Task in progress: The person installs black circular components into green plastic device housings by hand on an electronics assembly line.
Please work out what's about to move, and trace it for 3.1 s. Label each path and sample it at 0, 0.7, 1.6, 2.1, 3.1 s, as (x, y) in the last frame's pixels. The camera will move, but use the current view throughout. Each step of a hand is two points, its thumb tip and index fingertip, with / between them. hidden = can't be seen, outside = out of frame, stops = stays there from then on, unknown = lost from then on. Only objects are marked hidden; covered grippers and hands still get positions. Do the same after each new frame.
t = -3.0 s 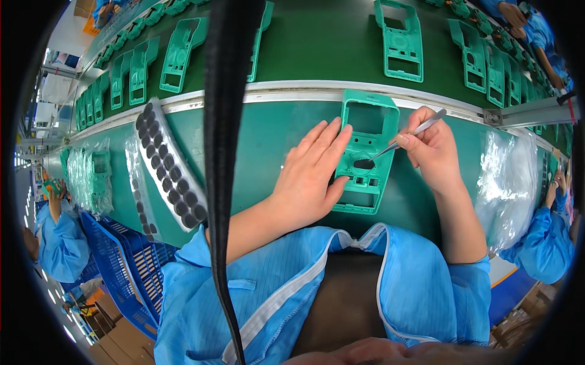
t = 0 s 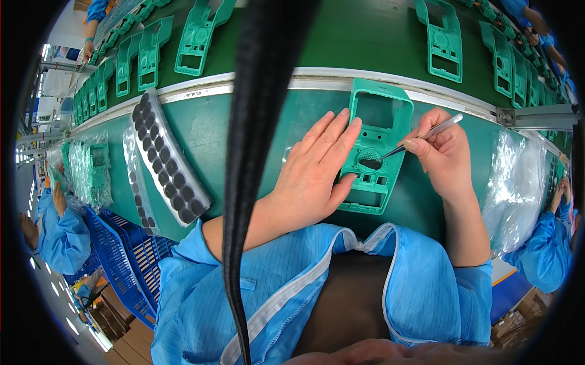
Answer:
right hand: (408, 142)/(421, 136) (405, 141)/(418, 136) (402, 141)/(415, 136) (398, 140)/(410, 141) (393, 139)/(402, 143)

